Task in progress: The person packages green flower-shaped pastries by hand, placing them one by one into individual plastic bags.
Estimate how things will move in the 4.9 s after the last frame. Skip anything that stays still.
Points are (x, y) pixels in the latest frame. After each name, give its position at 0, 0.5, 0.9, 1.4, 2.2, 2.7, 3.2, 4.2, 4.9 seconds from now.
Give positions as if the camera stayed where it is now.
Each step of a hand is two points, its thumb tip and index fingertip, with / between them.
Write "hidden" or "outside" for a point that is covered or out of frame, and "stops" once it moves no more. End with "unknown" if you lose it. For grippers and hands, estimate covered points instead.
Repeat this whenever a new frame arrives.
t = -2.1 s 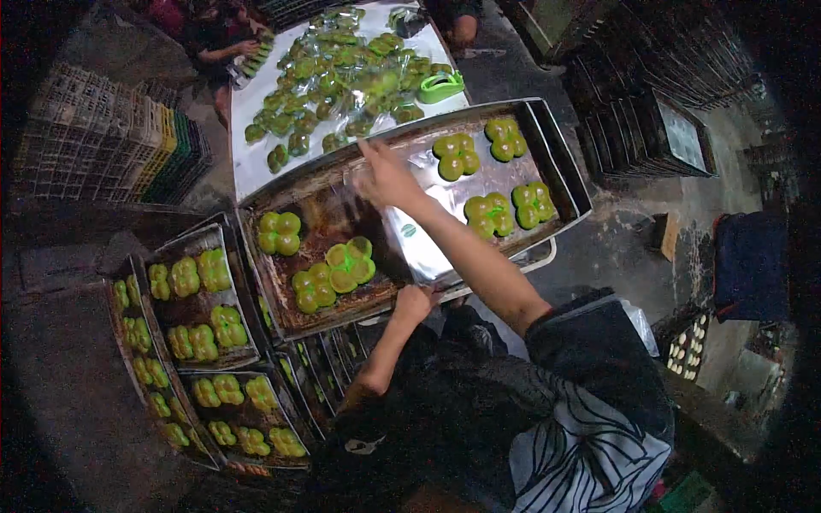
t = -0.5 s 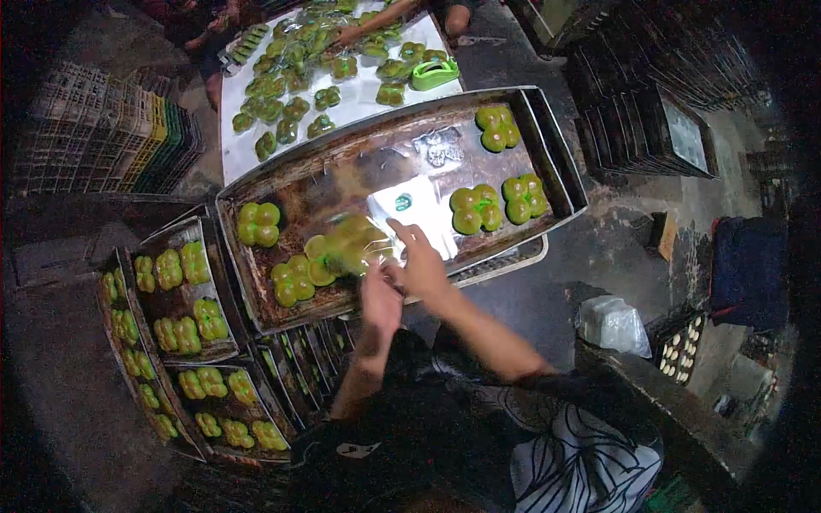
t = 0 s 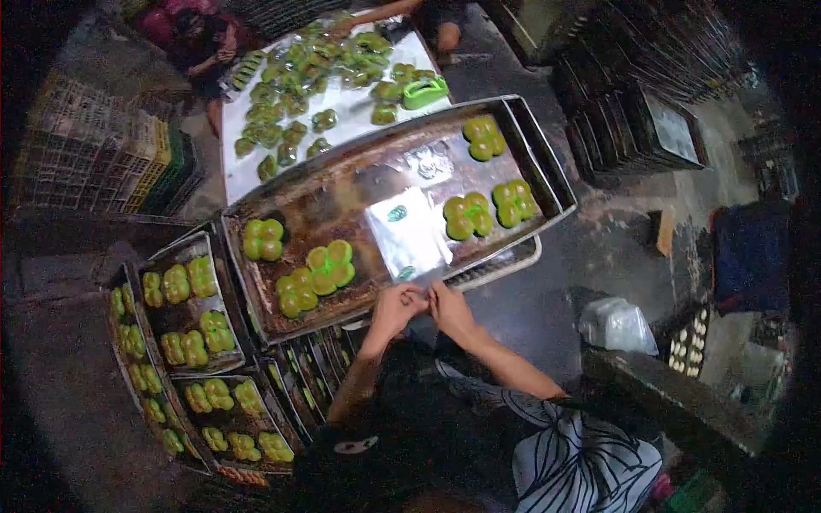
green flower-shaped pastry: (467, 215) (465, 212) (377, 258) (388, 210) hidden hidden hidden hidden hidden
green flower-shaped pastry: (513, 203) (513, 203) (513, 203) (513, 203) (513, 203) (392, 261) (387, 205) hidden hidden
green flower-shaped pastry: (484, 137) (484, 137) (484, 137) (484, 137) (484, 137) (484, 137) (484, 137) (478, 126) (359, 236)
clear plastic bag: (410, 274) (369, 247) (339, 235) (385, 206) hidden hidden hidden hidden hidden
clear plastic bag: hidden hidden hidden hidden (403, 243) (349, 240) (386, 207) hidden hidden
clear plastic bag: hidden hidden hidden hidden hidden hidden hidden (328, 248) (356, 236)
left hand: (414, 295)/(411, 291) (378, 255)/(373, 242) (351, 271)/(342, 239) (422, 290)/(411, 270) (406, 249)/(406, 237) (360, 268)/(358, 233) (424, 284)/(411, 270) (328, 255)/(325, 242) (396, 257)/(396, 247)
right hand: (425, 297)/(427, 285) (454, 258)/(444, 228) (393, 287)/(388, 265) (378, 180)/(383, 176) (456, 249)/(456, 231) (414, 286)/(406, 259) (386, 196)/(389, 173) (464, 140)/(478, 123) (391, 221)/(390, 199)

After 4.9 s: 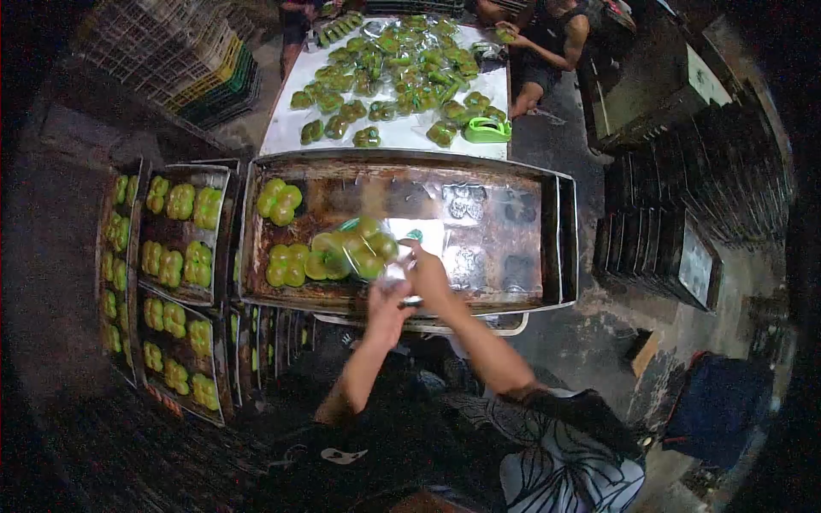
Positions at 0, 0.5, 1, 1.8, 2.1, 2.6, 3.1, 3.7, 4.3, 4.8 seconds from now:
green flower-shaped pastry: (328, 256) (328, 256) (330, 256) (283, 241) (312, 250) hidden hidden hidden hidden hidden
green flower-shaped pastry: (287, 265) (287, 265) (287, 265) (287, 265) (287, 265) (287, 265) (287, 265) (267, 274) hidden hidden
clear plastic bag: hidden (403, 300) (255, 278) (241, 230) (299, 247) hidden hidden hidden hidden hidden
clear plastic bag: hidden hidden hidden hidden hidden (375, 295) (267, 283) (226, 252) hidden hidden
left hand: (393, 284)/(397, 273) (400, 320)/(397, 318) (266, 287)/(264, 272) (237, 251)/(246, 226) (307, 260)/(324, 251) (370, 315)/(370, 311) (267, 293)/(271, 282) (220, 271)/(231, 248) (387, 319)/(382, 310) (342, 289)/(337, 278)
right hand: (404, 249)/(413, 229) (401, 328)/(413, 324) (315, 277)/(312, 262) (266, 275)/(267, 254) (322, 276)/(336, 241) (366, 317)/(377, 314) (286, 280)/(276, 278) (251, 296)/(245, 271) (358, 206)/(373, 183) (358, 241)/(343, 236)

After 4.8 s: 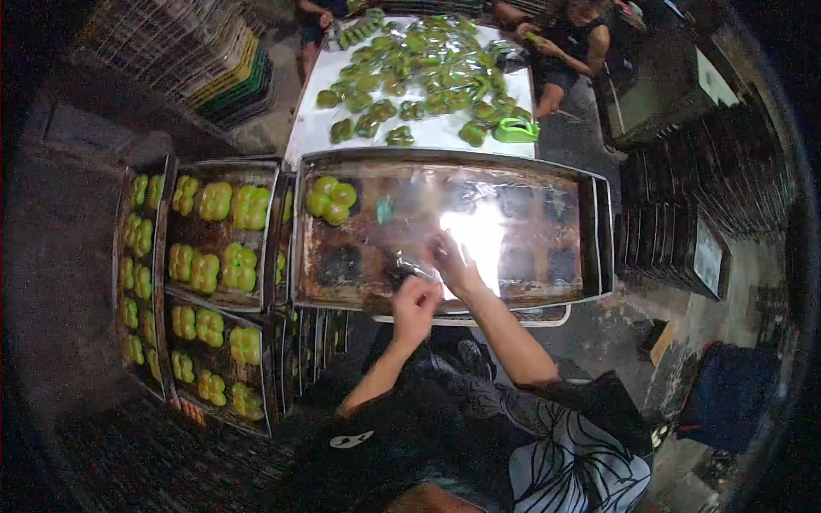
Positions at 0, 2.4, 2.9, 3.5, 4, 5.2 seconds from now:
stack of clear plastic bags: (472, 251) (351, 258) (260, 358) (256, 388) (387, 309) (473, 255)
dark metal baking tray: (140, 276) (140, 276) (136, 278) (313, 243) (481, 232) (461, 227)
green flower-shaped pastry: hidden (126, 348) (126, 348) (195, 299) (362, 210) (357, 181)
green flower-shaped pastry: hidden (122, 314) (122, 314) (225, 258) (431, 206) (418, 180)
green flower-shaped pastry: hidden (122, 275) (122, 275) (263, 212) (504, 205) (482, 184)
green flower-shaped pastry: hidden (128, 232) (128, 232) (321, 164) (564, 213) (541, 195)
green flower-shaped pastry: hidden (134, 194) (134, 194) (366, 125) (611, 221) (585, 205)
green flower-shaped pastry: hidden (155, 365) (155, 365) (220, 363) (342, 275) (349, 259)
green flower-shaped pastry: hidden (148, 329) (148, 329) (257, 336) (425, 277) (412, 268)
green flower-shaped pastry: hidden (139, 282) (139, 282) (300, 263) (503, 253) (397, 206)
green flower-shaped pastry: hidden (139, 241) (139, 241) (341, 206) (569, 254) (533, 242)
green flower-shaped pastry: hidden (155, 193) (155, 193) (427, 170) (628, 278) (582, 269)
left hand: (431, 287)/(426, 276) (278, 317)/(264, 302) (267, 374)/(266, 367) (265, 425)/(262, 420) (357, 301)/(346, 305) (461, 241)/(426, 225)
right hand: (446, 239)/(425, 234) (359, 261)/(360, 259) (151, 263)/(157, 246) (367, 289)/(372, 270) (567, 307)/(595, 305) (490, 259)/(497, 254)

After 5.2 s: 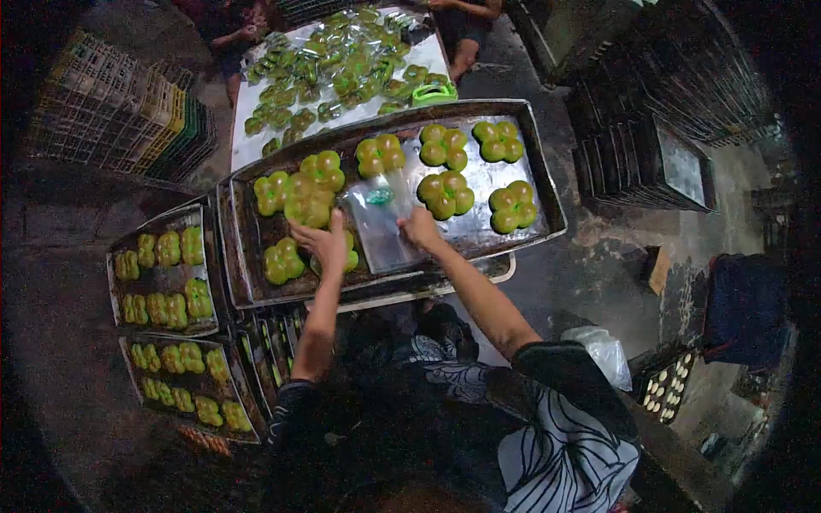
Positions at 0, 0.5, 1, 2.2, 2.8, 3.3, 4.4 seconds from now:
green flower-shaped pastry: (308, 203) (288, 218) stops
green flower-shaped pastry: (445, 195) (445, 195) (445, 195) (445, 195) (445, 195) (445, 195) (352, 153)
clear plastic bag: hidden (365, 276) (255, 299) hidden hidden hidden hidden
clear plastic bag: hidden hidden hidden (360, 257) (375, 249) (333, 241) (343, 161)
left hand: (350, 215)/(314, 211) (391, 292)/(390, 287) (254, 309)/(257, 297) (363, 282)/(359, 281) (374, 275)/(373, 267) (329, 247)/(335, 231) (381, 273)/(375, 260)
right hand: (401, 223)/(410, 217) (406, 296)/(408, 290) (317, 281)/(308, 261) (350, 291)/(365, 286) (384, 272)/(388, 268) (381, 242)/(375, 230) (326, 164)/(328, 139)

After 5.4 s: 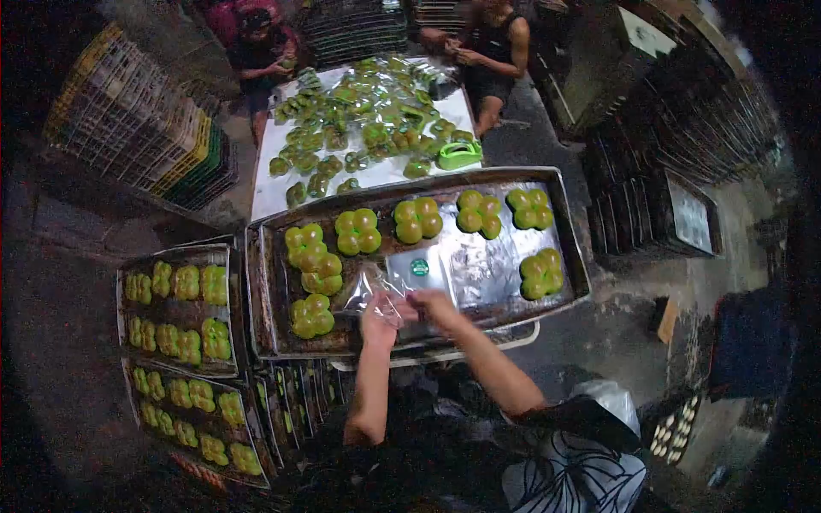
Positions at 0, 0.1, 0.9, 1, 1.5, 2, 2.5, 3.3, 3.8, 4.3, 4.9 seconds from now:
green flower-shaped pastry: (478, 213) (477, 210) (358, 310) (375, 296) hidden hidden hidden hidden hidden hidden hidden
green flower-shaped pastry: (530, 209) (530, 209) (530, 209) (530, 209) (530, 209) (530, 209) (530, 209) (530, 209) (530, 209) (530, 209) (354, 283)
green flower-shaped pastry: (541, 273) (541, 273) (541, 273) (541, 273) (541, 273) (541, 273) (403, 297) (383, 240) hidden hidden hidden
clear plastic bag: (376, 292) (351, 299) (344, 293) (374, 294) hidden hidden hidden hidden hidden hidden hidden
clear plastic bag: hidden hidden hidden hidden (385, 336) (405, 286) (359, 275) (376, 247) hidden hidden hidden
clear plastic bag: hidden hidden hidden hidden hidden hidden hidden hidden (413, 330) (384, 282) (324, 289)
left hand: (375, 294)/(381, 282) (348, 293)/(350, 284) (348, 305)/(364, 298) (382, 316)/(390, 311) (391, 352)/(388, 350) (407, 294)/(409, 283) (368, 282)/(364, 262) (408, 335)/(400, 321) (416, 320)/(416, 315) (388, 288)/(387, 276) (346, 297)/(356, 282)
right hand: (422, 281)/(423, 273) (445, 241)/(469, 222) (367, 329)/(385, 298) (385, 276)/(400, 258) (398, 358)/(405, 352) (478, 298)/(498, 281) (411, 321)/(415, 301) (373, 227)/(380, 223) (416, 317)/(419, 326) (471, 256)/(478, 247) (362, 304)/(363, 278)

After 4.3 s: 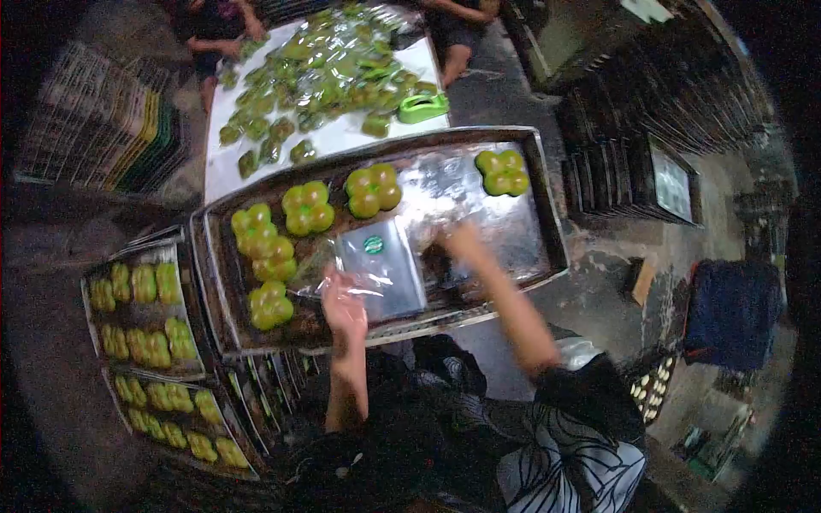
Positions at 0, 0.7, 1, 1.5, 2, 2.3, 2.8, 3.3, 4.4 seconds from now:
green flower-shaped pastry: (372, 190) (372, 190) (372, 190) (372, 190) (365, 186) (250, 289) (326, 247) hidden hidden
green flower-shaped pastry: (502, 172) (303, 275) (353, 225) hidden hidden hidden hidden hidden hidden
green flower-shaped pastry: (272, 256) (272, 256) (272, 256) (272, 256) (272, 256) (272, 256) (272, 256) (272, 256) (252, 288)
clear plastic bag: (336, 272) (267, 298) (337, 244) hidden hidden hidden hidden hidden hidden
clear plastic bag: hidden hidden hidden (353, 315) (221, 296) (212, 287) (322, 252) hidden hidden
clear plastic bag: hidden hidden hidden hidden hidden hidden hidden (323, 315) (212, 298)
left hand: (341, 280)/(340, 263) (292, 303)/(303, 281) (376, 329)/(365, 312) (357, 325)/(354, 321) (223, 306)/(227, 293) (219, 310)/(224, 275) (362, 322)/(353, 308) (351, 339)/(348, 333) (230, 310)/(247, 291)
right hand: (435, 235)/(443, 223) (310, 312)/(307, 284) (322, 214)/(326, 202) (368, 315)/(361, 303) (346, 212)/(366, 181) (266, 334)/(249, 310) (315, 239)/(319, 213) (355, 322)/(355, 312) (249, 331)/(243, 302)

